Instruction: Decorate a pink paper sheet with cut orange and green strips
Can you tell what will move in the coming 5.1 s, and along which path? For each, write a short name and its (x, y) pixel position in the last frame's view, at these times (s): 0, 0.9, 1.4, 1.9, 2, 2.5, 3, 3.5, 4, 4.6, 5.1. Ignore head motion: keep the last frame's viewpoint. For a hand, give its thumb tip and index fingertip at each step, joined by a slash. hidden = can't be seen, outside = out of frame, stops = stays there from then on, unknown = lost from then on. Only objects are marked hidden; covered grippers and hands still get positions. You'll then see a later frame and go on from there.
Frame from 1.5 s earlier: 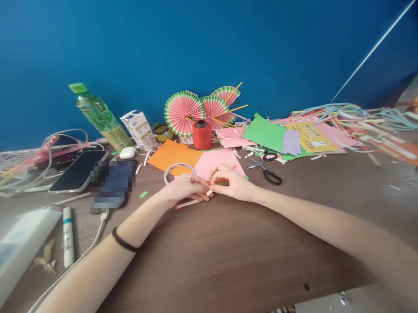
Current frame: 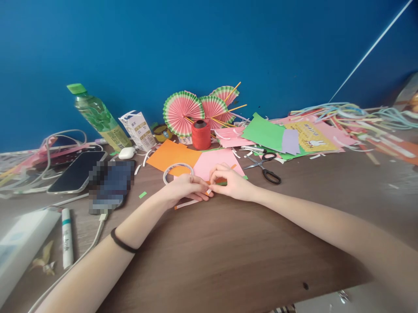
long orange paper strip: (214, 184) (214, 178) (215, 177) (220, 181) (222, 182) (223, 193) (217, 197) stops
short orange strip with white tape: (186, 204) (186, 204) (186, 204) (186, 204) (186, 204) (179, 206) stops
roll of white double-sided tape: (179, 175) (179, 175) (179, 175) (179, 175) (179, 175) (179, 175) (179, 174) (188, 164) (198, 168) stops
left hand: (211, 190)/(211, 191) (212, 188)/(210, 187) (206, 189)/(207, 188) (204, 192)/(206, 193) (204, 193)/(206, 194) (186, 202)/(183, 200) (181, 185)/(179, 184) (190, 170)/(190, 171) (206, 173)/(203, 172) (204, 175)/(211, 175) (204, 174)/(208, 171)
right hand: (210, 187)/(214, 189) (209, 184)/(211, 179) (214, 183)/(205, 178) (211, 185)/(215, 187) (214, 187)/(217, 190) (215, 193)/(221, 197) (212, 197)/(218, 200) (212, 184)/(207, 185) (216, 179)/(202, 161) (215, 174)/(213, 173) (217, 174)/(215, 175)

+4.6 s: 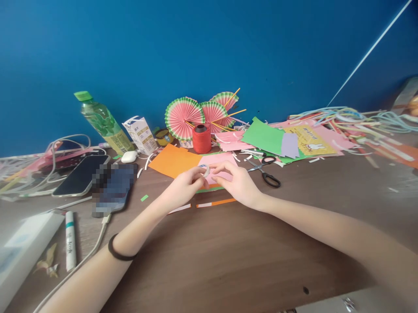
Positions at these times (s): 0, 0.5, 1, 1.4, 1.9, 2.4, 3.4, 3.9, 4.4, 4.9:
long orange paper strip: (219, 203) (219, 203) (219, 203) (219, 203) (219, 203) (219, 198) (209, 186) (209, 188) (213, 198) (213, 199)
roll of white double-sided tape: (201, 174) (201, 172) (199, 171) (192, 169) (187, 171) (181, 176) stops
left hand: (205, 179)/(211, 179) (205, 178)/(209, 174) (203, 177)/(207, 173) (191, 170)/(199, 168) (200, 181)/(199, 184) (205, 207)/(207, 203) (214, 189)/(220, 194) (216, 190)/(218, 192) (220, 199)/(226, 203) (219, 201)/(227, 204)
right hand: (215, 177)/(214, 176) (218, 177)/(216, 179) (218, 178)/(217, 179) (219, 173)/(221, 174) (220, 169)/(222, 168) (220, 187)/(221, 182) (229, 174)/(225, 174) (221, 178)/(221, 177) (220, 192)/(225, 191) (221, 191)/(224, 192)

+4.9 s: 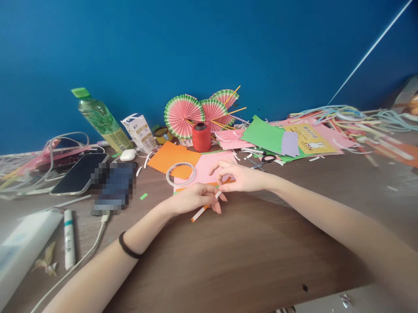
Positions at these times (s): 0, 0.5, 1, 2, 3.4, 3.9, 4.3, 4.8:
long orange paper strip: (213, 197) (213, 197) (213, 198) (211, 200) (211, 206) stops
roll of white double-sided tape: (181, 175) (181, 175) (181, 175) (181, 175) (202, 170) (201, 169) (199, 173) (198, 174)
left hand: (219, 200)/(226, 203) (219, 201)/(227, 202) (218, 193)/(226, 200) (202, 184)/(211, 182) (209, 173)/(209, 169) (210, 178)/(209, 162) (208, 179)/(212, 179) (206, 178)/(212, 178)
right hand: (220, 189)/(224, 191) (220, 190)/(222, 192) (218, 189)/(219, 189) (219, 192)/(222, 195) (218, 177)/(207, 165) (219, 177)/(206, 168) (215, 176)/(216, 174) (217, 177)/(217, 179)

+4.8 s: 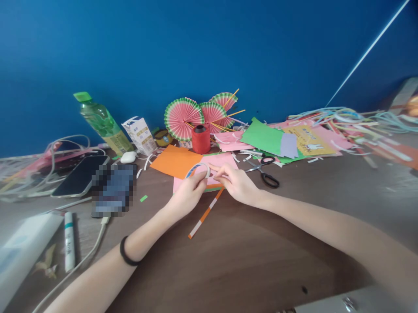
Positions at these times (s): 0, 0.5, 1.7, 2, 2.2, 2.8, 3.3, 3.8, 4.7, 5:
long orange paper strip: (210, 208) (210, 208) (210, 208) (210, 209) (210, 209) (210, 209) (207, 201) (211, 202) (218, 179) (219, 178)
roll of white double-sided tape: (198, 176) (185, 171) (183, 179) stops
left hand: (206, 180)/(212, 180) (196, 174)/(196, 176) (214, 201)/(208, 199) (214, 202)/(208, 199) (214, 202)/(208, 199) (214, 203)/(210, 198) (218, 193)/(217, 195) (220, 190)/(223, 195) (207, 175)/(205, 176) (206, 177)/(208, 179)
right hand: (217, 179)/(217, 181) (217, 171)/(220, 172) (225, 192)/(220, 184) (221, 189)/(220, 184) (222, 191)/(219, 184) (221, 192)/(220, 181) (217, 186)/(217, 173) (217, 180)/(219, 168) (216, 181)/(218, 165) (222, 180)/(220, 165)

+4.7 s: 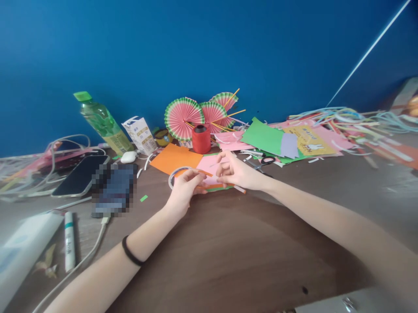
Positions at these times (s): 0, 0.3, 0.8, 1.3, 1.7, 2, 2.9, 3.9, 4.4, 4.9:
left hand: (207, 175)/(205, 176) (207, 177)/(208, 179) (208, 179)/(211, 181) (211, 181)/(215, 182) (211, 181)/(216, 182) (212, 181)/(216, 182) (212, 182)/(217, 182) (212, 183)/(217, 183) (213, 183)/(218, 183) (215, 185)/(218, 187)
right hand: (217, 181)/(218, 165) (223, 180)/(221, 165) (225, 166)/(225, 161) (213, 177)/(215, 180) (213, 178)/(218, 181) (215, 176)/(219, 178) (215, 179)/(219, 180) stops

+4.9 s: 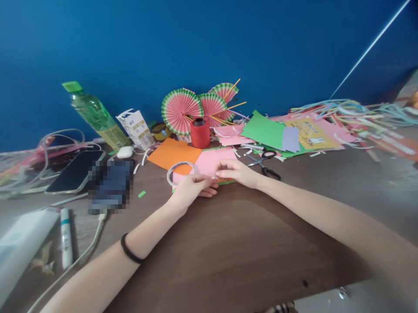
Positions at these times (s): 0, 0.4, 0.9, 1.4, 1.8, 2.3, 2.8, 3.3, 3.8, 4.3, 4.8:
long orange paper strip: (215, 177) (212, 170) (214, 175) (215, 173) (215, 177) (213, 176) (212, 176) (213, 170) (214, 170) (214, 169) (212, 165)
left hand: (214, 180)/(217, 182) (211, 177)/(214, 178) (213, 179)/(215, 181) (212, 179)/(214, 181) (211, 178)/(214, 181) (204, 176)/(208, 179) (207, 181)/(207, 184) (204, 178)/(204, 178) (210, 176)/(209, 179) (212, 177)/(211, 180) (197, 169)/(200, 168)
right hand: (215, 176)/(217, 176) (217, 176)/(212, 170) (216, 177)/(210, 175) (212, 178)/(213, 177) (213, 174)/(216, 176) (215, 171)/(217, 174) (214, 174)/(216, 176) (219, 167)/(216, 165) (214, 176)/(213, 179) (213, 178)/(214, 180) (222, 177)/(206, 170)

